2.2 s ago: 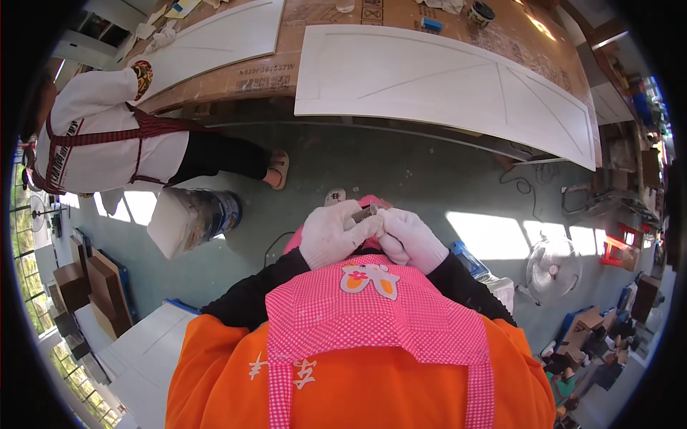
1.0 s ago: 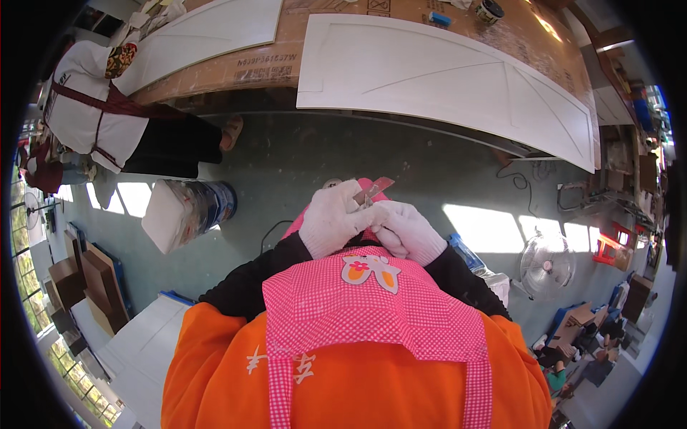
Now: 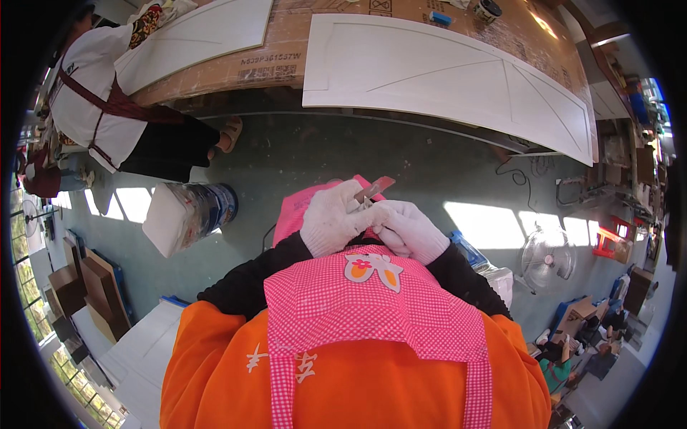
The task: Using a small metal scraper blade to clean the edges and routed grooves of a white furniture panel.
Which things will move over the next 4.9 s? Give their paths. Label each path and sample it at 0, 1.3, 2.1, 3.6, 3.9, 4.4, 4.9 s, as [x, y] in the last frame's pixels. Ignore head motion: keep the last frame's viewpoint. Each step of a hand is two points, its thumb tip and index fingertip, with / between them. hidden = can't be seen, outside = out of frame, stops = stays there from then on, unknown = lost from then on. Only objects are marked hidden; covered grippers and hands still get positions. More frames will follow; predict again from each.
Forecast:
small metal scraper blade: [374, 189] [383, 201] [383, 198] [371, 214] [373, 215] [373, 208] [369, 205]
left hand: [383, 213]/[361, 210] [385, 222]/[364, 223] [364, 206]/[360, 214] [365, 230]/[354, 242] [361, 230]/[351, 241] [360, 230]/[352, 239] [358, 220]/[347, 233]
right hand: [377, 208]/[376, 226] [384, 212]/[379, 232] [385, 203]/[379, 228] [377, 221]/[360, 205] [365, 224]/[352, 209] [374, 217]/[356, 203] [357, 215]/[345, 198]

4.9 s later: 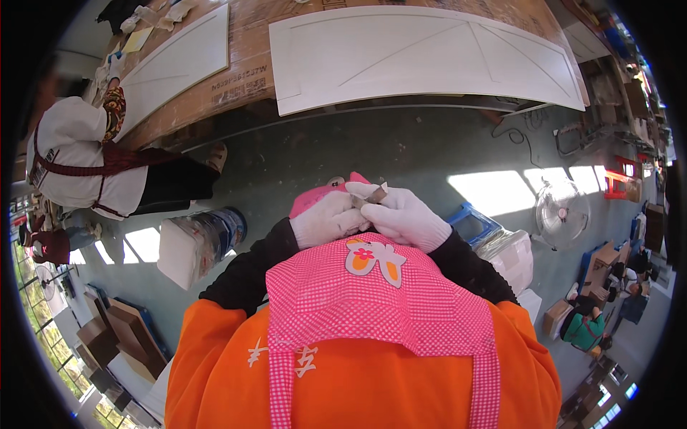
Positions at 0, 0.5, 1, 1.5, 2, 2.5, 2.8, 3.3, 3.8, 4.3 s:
small metal scraper blade: [376, 195] [377, 197] [374, 203] [363, 203] [362, 191] [366, 181] [376, 192] [373, 182] stops
black-handled knife: hidden hidden [373, 210] [373, 212] [371, 196] [373, 187] [385, 179] [380, 184] stops
left hand: [368, 212]/[361, 227] [367, 216]/[363, 230] [369, 221]/[370, 228] [365, 213]/[359, 230] [360, 206]/[353, 217] [367, 189]/[366, 203] [373, 196]/[366, 205] [375, 191]/[371, 199] [374, 185]/[369, 196] [374, 186]/[369, 192]
right hand: [365, 209]/[352, 193] [368, 208]/[356, 198] [379, 209]/[362, 195] [376, 213]/[360, 199] [379, 195]/[366, 175] [380, 189]/[365, 177] [387, 190]/[371, 179] [383, 192]/[368, 186] [388, 188]/[373, 188] [392, 184]/[373, 177]

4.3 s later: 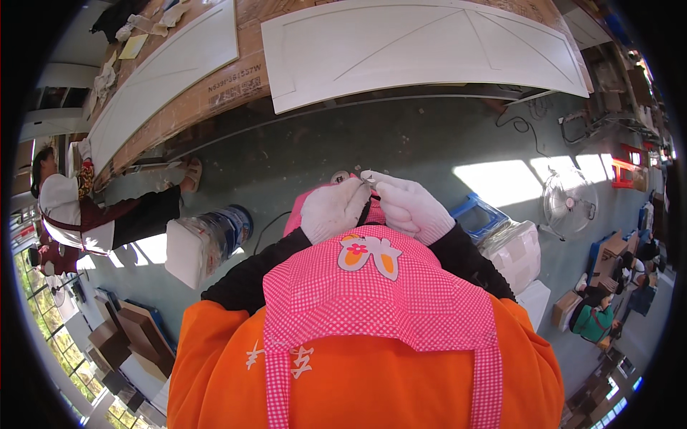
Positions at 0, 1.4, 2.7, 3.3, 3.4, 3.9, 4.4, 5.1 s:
small metal scraper blade: [365, 182] [373, 185] [341, 160] [360, 163] [367, 170] [370, 175] [373, 180] [379, 180]
black-handled knife: [372, 186] [378, 190] [388, 194] [388, 175] [381, 176] [390, 175] [387, 179] hidden
left hand: [364, 188]/[359, 193] [368, 194]/[368, 212] [354, 167]/[354, 176] [365, 181]/[374, 181] [372, 185]/[378, 193] [379, 188]/[377, 199] [382, 190]/[378, 196] [387, 190]/[381, 199]
right hand: [382, 186]/[363, 179] [385, 194]/[368, 190] [383, 201]/[394, 161] [392, 179]/[392, 161] [386, 184]/[384, 168] [398, 178]/[385, 174] [397, 176]/[378, 179] [397, 179]/[374, 176]

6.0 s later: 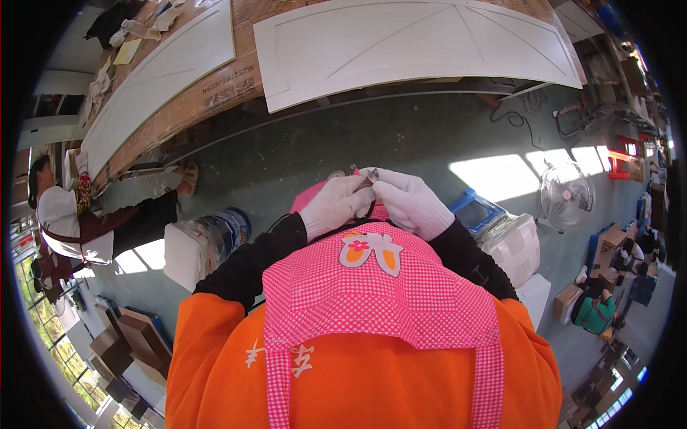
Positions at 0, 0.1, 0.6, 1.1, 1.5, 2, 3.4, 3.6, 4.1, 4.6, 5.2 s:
small metal scraper blade: [367, 180] [368, 180] [370, 177] [374, 168] [397, 156] [324, 121] [438, 6] [410, 10] [420, 13] [424, 12] [427, 12]
black-handled knife: [375, 177] [376, 177] [377, 172] [408, 173] [431, 174] [432, 150] outside stops
left hand: [373, 191]/[369, 202] [375, 192]/[369, 203] [379, 190]/[372, 199] [379, 178]/[378, 194] [395, 157]/[397, 187] [331, 128]/[347, 132] [285, 25]/[279, 12] [279, 26]/[276, 13] unknown
right hand: [378, 183]/[364, 184] [379, 181]/[365, 184] [380, 176]/[367, 184] [385, 174]/[370, 181] [437, 154]/[418, 158] [428, 137]/[430, 147] [437, 8]/[442, 12] [418, 9]/[422, 9] [421, 10]/[427, 14] [422, 14]/[430, 13] [421, 8]/[428, 15]

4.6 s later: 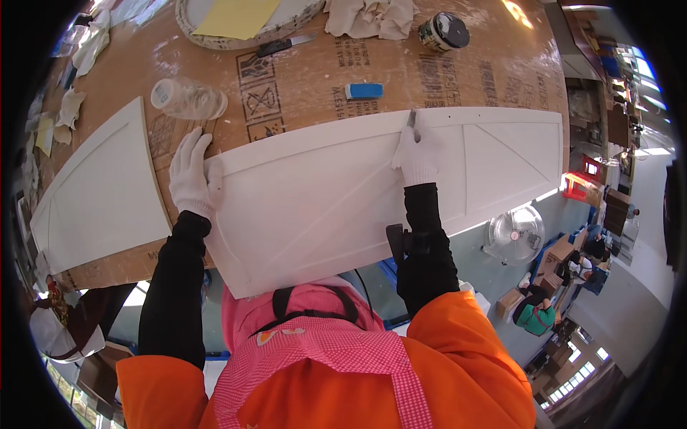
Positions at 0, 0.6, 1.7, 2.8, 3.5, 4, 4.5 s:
small metal scraper blade: [413, 119] [418, 124] [462, 116] [441, 114] [437, 126] [424, 126] [386, 137]
right hand: [410, 128]/[420, 117] [412, 123]/[417, 121] [458, 121]/[464, 115] [434, 124]/[439, 116] [432, 136]/[439, 123] [423, 136]/[428, 123] [394, 144]/[397, 130]

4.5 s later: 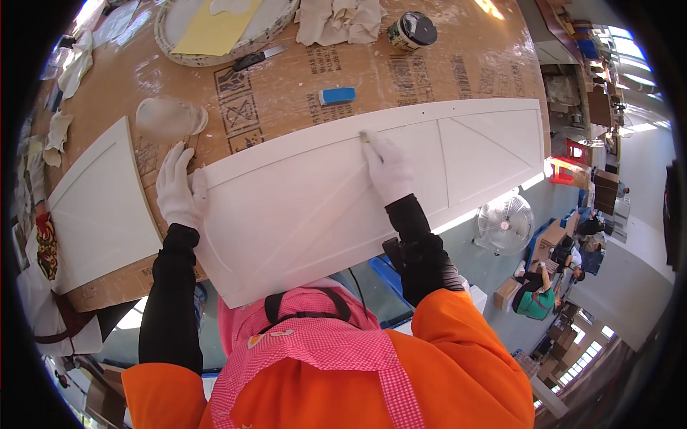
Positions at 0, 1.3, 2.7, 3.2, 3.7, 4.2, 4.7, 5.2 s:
small metal scraper blade: [364, 137] [463, 101] [263, 133] [270, 131] [311, 130] [336, 128] [314, 130] [241, 140]
left hand: [196, 171]/[189, 150] [196, 168]/[192, 148] [200, 208]/[173, 184] [201, 210]/[174, 185] [202, 209]/[176, 184] [199, 209]/[175, 183] [200, 205]/[178, 179] [209, 227]/[178, 200]
right hand: [372, 144]/[374, 130] [452, 100]/[456, 92] [265, 154]/[263, 130] [273, 152]/[273, 128] [301, 153]/[307, 128] [322, 143]/[327, 119] [307, 149]/[309, 126] [237, 158]/[234, 136]

